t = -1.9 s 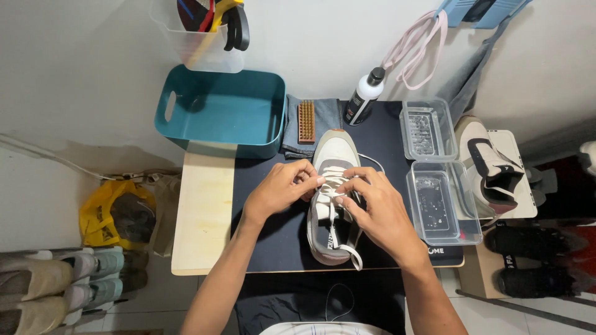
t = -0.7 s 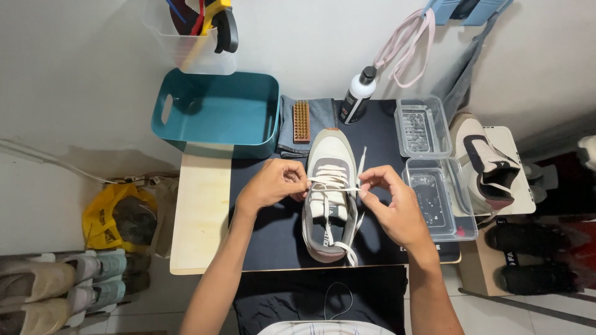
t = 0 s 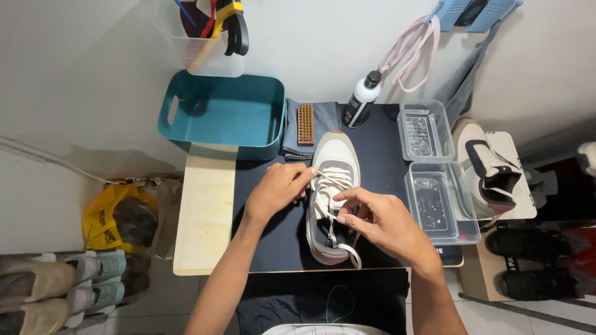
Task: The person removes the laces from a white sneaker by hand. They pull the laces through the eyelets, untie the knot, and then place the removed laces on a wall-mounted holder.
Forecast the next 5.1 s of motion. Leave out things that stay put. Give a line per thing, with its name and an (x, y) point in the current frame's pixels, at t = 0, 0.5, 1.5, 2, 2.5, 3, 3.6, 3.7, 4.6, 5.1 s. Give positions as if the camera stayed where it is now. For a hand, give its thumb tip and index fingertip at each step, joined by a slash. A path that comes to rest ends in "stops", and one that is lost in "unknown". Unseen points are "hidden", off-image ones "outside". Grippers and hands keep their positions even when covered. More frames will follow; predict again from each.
left hand: (314, 169)/(304, 190) (314, 182)/(309, 194) (319, 185)/(306, 204) (316, 168)/(313, 173) (318, 184)/(314, 186) (314, 185)/(305, 160) (273, 182)/(273, 162) (262, 183)/(262, 161) (300, 197)/(305, 190) (298, 184)/(302, 182)
right hand: (343, 219)/(336, 202) (340, 223)/(337, 196) (346, 219)/(339, 199) (345, 221)/(339, 202) (341, 220)/(338, 209) (343, 219)/(337, 209) (345, 225)/(342, 212) (345, 225)/(342, 212) (337, 200)/(331, 190) (325, 190)/(320, 190)

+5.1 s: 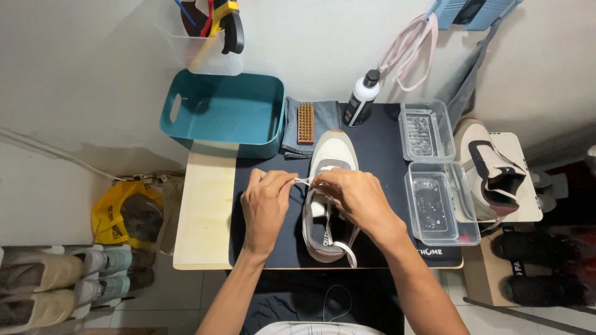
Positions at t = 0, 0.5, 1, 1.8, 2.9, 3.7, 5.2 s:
white shoelace: (317, 181) (326, 180) (330, 180) (331, 180) (342, 190) (340, 185) (341, 181)
left hand: (294, 181)/(298, 180) (299, 192)/(296, 186) (326, 201)/(316, 195) (302, 181)/(311, 167) (351, 198)/(370, 182) (321, 195)/(335, 173) (313, 197)/(330, 200)
right hand: (320, 188)/(316, 188) (344, 181)/(344, 178) (356, 183)/(351, 183) (349, 185)/(350, 184) (356, 180)/(353, 180) (357, 182)/(353, 176) (356, 184)/(359, 175)

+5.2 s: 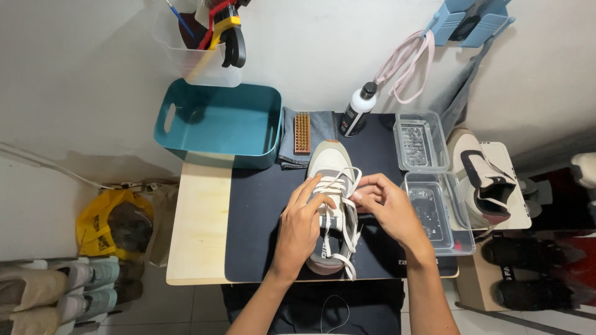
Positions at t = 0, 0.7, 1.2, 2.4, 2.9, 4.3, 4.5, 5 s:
white shoelace: (339, 192) (341, 193) (352, 186) (357, 190) (342, 190) (332, 185) (331, 186) (322, 189)
left hand: (312, 208)/(330, 211) (316, 208)/(346, 200) (313, 208)/(347, 199) (315, 206)/(338, 198) (312, 206)/(337, 201) (316, 192)/(318, 187) (314, 189)/(318, 188) (312, 191)/(312, 182)
right hand: (354, 195)/(357, 185) (357, 200)/(359, 181) (402, 174)/(419, 157) (409, 180)/(407, 165) (355, 201)/(350, 193) (328, 213)/(332, 205) (324, 212)/(329, 206) (321, 194)/(318, 188)

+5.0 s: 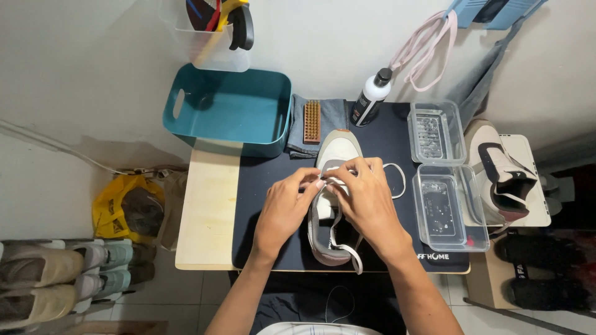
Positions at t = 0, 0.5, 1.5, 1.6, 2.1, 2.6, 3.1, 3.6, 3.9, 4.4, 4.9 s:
white shoelace: (331, 181) (330, 189) (333, 181) (333, 179) (331, 187) (330, 172) (334, 172) (331, 186) (332, 173) (330, 176) (336, 165)
left hand: (321, 182)/(321, 173) (323, 201)/(324, 182) (323, 205)/(322, 183) stops
right hand: (330, 185)/(327, 179) (330, 176)/(332, 178) (338, 157)/(340, 164) (346, 147)/(344, 153) (328, 176)/(331, 179) (337, 168)/(329, 140) (344, 152)/(343, 153) (328, 183)/(326, 182) (340, 150)/(340, 152) (326, 180)/(328, 181) (347, 138)/(347, 144)

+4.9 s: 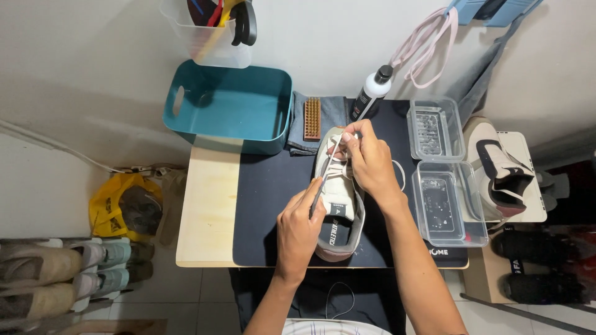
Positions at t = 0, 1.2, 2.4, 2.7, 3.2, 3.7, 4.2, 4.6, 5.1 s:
white shoelace: (336, 160) (351, 167) (353, 182) (350, 182) (346, 187) (333, 182) (335, 169) (331, 171) (330, 170)
left hand: (321, 202)/(321, 178) (320, 202)/(320, 180) (337, 231)/(354, 203) (322, 185)/(324, 169) (323, 157)/(328, 154) (317, 174)/(321, 164) (323, 172)/(323, 166) (313, 146)/(313, 149) (323, 150)/(317, 151)
right hand: (346, 134)/(347, 140) (389, 141)/(386, 142) (366, 179)/(366, 160) (359, 182)/(363, 161) (362, 198)/(349, 191) (331, 169)/(332, 169) (343, 144)/(345, 141) (331, 170)/(327, 150) (321, 171)/(324, 168)

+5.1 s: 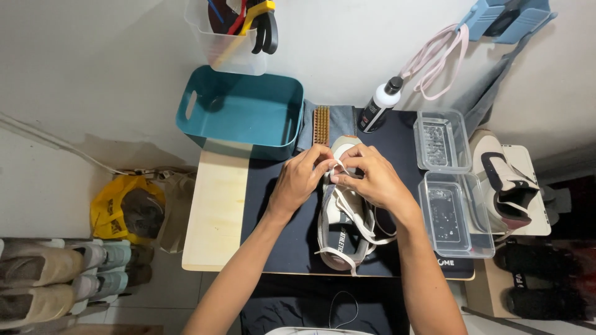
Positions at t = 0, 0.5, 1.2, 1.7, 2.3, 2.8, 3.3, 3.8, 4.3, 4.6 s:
white shoelace: (342, 180) (345, 178) (342, 176) (349, 169) (333, 173) (346, 163) (332, 165) (342, 165) (348, 180) (348, 181)
left hand: (336, 160)/(330, 160) (334, 181)/(334, 175) (325, 154)/(327, 154) (334, 176)/(335, 151) (320, 150)/(310, 151) (337, 177)/(334, 177) (305, 144)/(302, 149) (324, 154)/(312, 159) (342, 183)/(328, 180) (340, 184)/(333, 181)
right hand: (333, 180)/(336, 177) (349, 158)/(347, 156) (334, 175)/(339, 173) (350, 147)/(351, 153) (335, 181)/(333, 178) (355, 145)/(352, 150) (336, 181)/(333, 177) (358, 160)/(353, 159) (365, 186)/(367, 186) (361, 185)/(362, 185)

